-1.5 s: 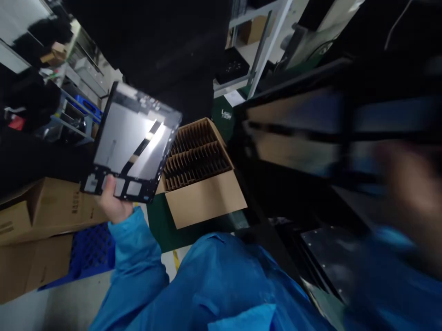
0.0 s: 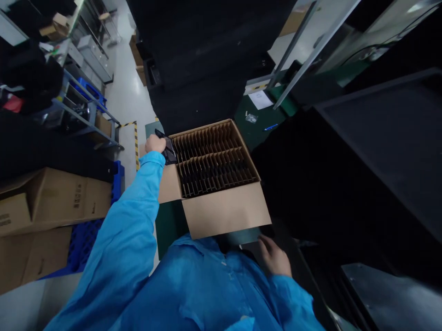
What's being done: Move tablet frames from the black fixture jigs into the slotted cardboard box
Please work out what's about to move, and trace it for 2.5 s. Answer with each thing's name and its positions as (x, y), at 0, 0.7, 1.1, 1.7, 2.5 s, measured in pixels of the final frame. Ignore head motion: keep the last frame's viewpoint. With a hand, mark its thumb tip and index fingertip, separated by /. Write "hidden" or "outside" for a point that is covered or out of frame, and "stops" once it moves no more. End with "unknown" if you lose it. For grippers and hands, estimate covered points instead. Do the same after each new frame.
black jig cover plate: hidden (422, 296) (422, 296) (411, 302) outside
right hand: (257, 240)/(255, 236) (299, 304)/(290, 292) outside outside outside

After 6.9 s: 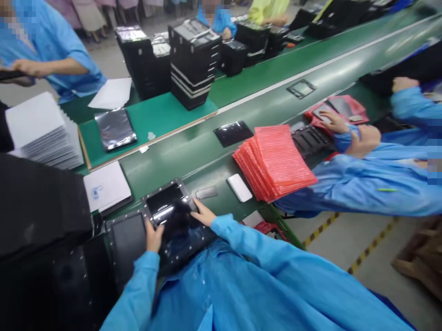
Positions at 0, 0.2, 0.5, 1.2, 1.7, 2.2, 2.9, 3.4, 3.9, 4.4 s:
black jig cover plate: (129, 244) (129, 244) (129, 244) (129, 244) (139, 246) (146, 255) (178, 216) (182, 224) (176, 230) (172, 234)
black slotted jig base: (176, 223) (174, 224) (173, 221) (176, 216) (176, 216) (176, 216) (181, 223) (184, 228) (180, 229) hidden
black jig cover plate: (79, 280) (79, 280) (79, 280) (79, 280) (79, 280) (79, 280) (79, 280) (79, 280) (77, 291) (120, 279)
left hand: (159, 220)/(150, 213) (146, 196)/(144, 196) (157, 205)/(150, 203) (184, 245)/(189, 237) (142, 250)/(131, 245) (138, 262)/(140, 257) (184, 261)/(165, 246) (178, 266)/(174, 261) (69, 296)/(62, 289) (85, 305)/(83, 300)
right hand: (187, 212)/(187, 196) (174, 183)/(172, 174) (174, 184)/(171, 177) (168, 197)/(160, 193) (196, 255)/(187, 242) (171, 250)/(165, 240) (201, 203)/(195, 201) (176, 180)/(174, 186) (163, 215)/(160, 208) unknown

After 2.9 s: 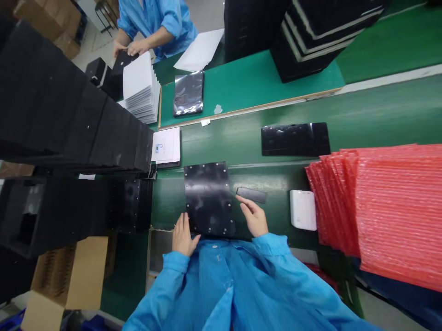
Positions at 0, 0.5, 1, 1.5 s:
black jig cover plate: (209, 198) (209, 206) (201, 207) (196, 209)
black jig cover plate: (126, 204) (126, 204) (133, 204) (154, 213)
left hand: (197, 233)/(189, 213) (192, 233)/(191, 228) (129, 204)/(127, 198) (134, 214)/(135, 210)
right hand: (236, 199)/(232, 193) (222, 164)/(218, 169) (196, 189)/(196, 182) unknown

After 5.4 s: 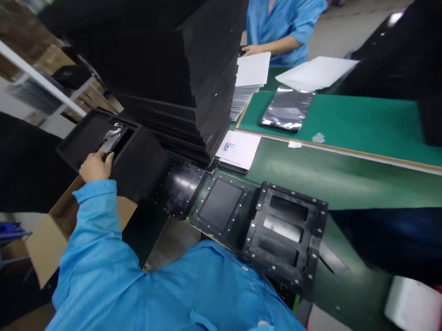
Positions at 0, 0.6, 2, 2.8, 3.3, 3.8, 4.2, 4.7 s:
black jig cover plate: (221, 205) (221, 205) (221, 205) (221, 205) (228, 199) (256, 217) (287, 232) (285, 231)
black slotted jig base: (285, 234) (285, 234) (270, 229) (277, 223) (277, 223) (277, 223) hidden hidden
glossy black tablet panel: hidden (289, 230) (267, 223) (277, 223) (277, 223) (277, 223) hidden hidden
left hand: (110, 153)/(103, 155) (171, 203)/(176, 201) (278, 256)/(281, 243) (249, 244)/(258, 236) (227, 204)/(219, 192) (265, 263)/(264, 248) (286, 281)/(286, 272) (208, 205)/(209, 200)

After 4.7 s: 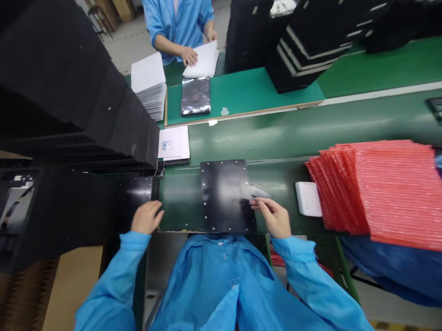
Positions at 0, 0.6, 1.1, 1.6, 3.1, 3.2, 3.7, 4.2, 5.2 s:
black jig cover plate: (136, 198) (143, 211) (216, 200) (228, 196) (202, 194) (200, 197) (203, 194) (181, 199) (180, 200)
black slotted jig base: hidden (147, 215) (216, 204) (224, 202) (229, 198) stops
tablet frame with silver back: hidden hidden hidden hidden (226, 194) (226, 194) (229, 199) (207, 197) outside
left hand: (161, 210)/(162, 205) (135, 219)/(132, 214) (190, 196)/(189, 189) (213, 193)/(200, 182) (202, 208)/(196, 184) (202, 205)/(198, 188) (207, 200)/(201, 187) (172, 201)/(169, 196) outside
right hand: (258, 201)/(253, 201) (155, 211)/(160, 212) (234, 211)/(233, 206) (258, 191)/(260, 185) (248, 198)/(246, 182) (242, 206)/(246, 183) (247, 192)/(241, 186) (201, 190)/(220, 204) (178, 222)/(182, 219)

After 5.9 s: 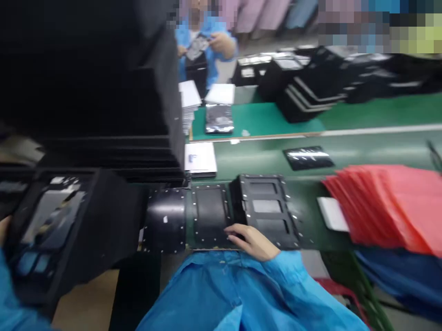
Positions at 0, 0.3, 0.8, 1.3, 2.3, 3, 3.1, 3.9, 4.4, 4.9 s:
glossy black tablet panel: (309, 157) (309, 157) (287, 159) (300, 169) (268, 208) (265, 213) (266, 215) (269, 208) stops
right hand: (231, 235)/(224, 233) (311, 198)/(301, 196) (312, 161)/(313, 164) (346, 176)/(340, 173) (292, 232)/(293, 221) (281, 187)/(275, 177) (278, 180)/(272, 174) (269, 186)/(258, 185) (268, 205)/(260, 195) (286, 260)/(270, 241)

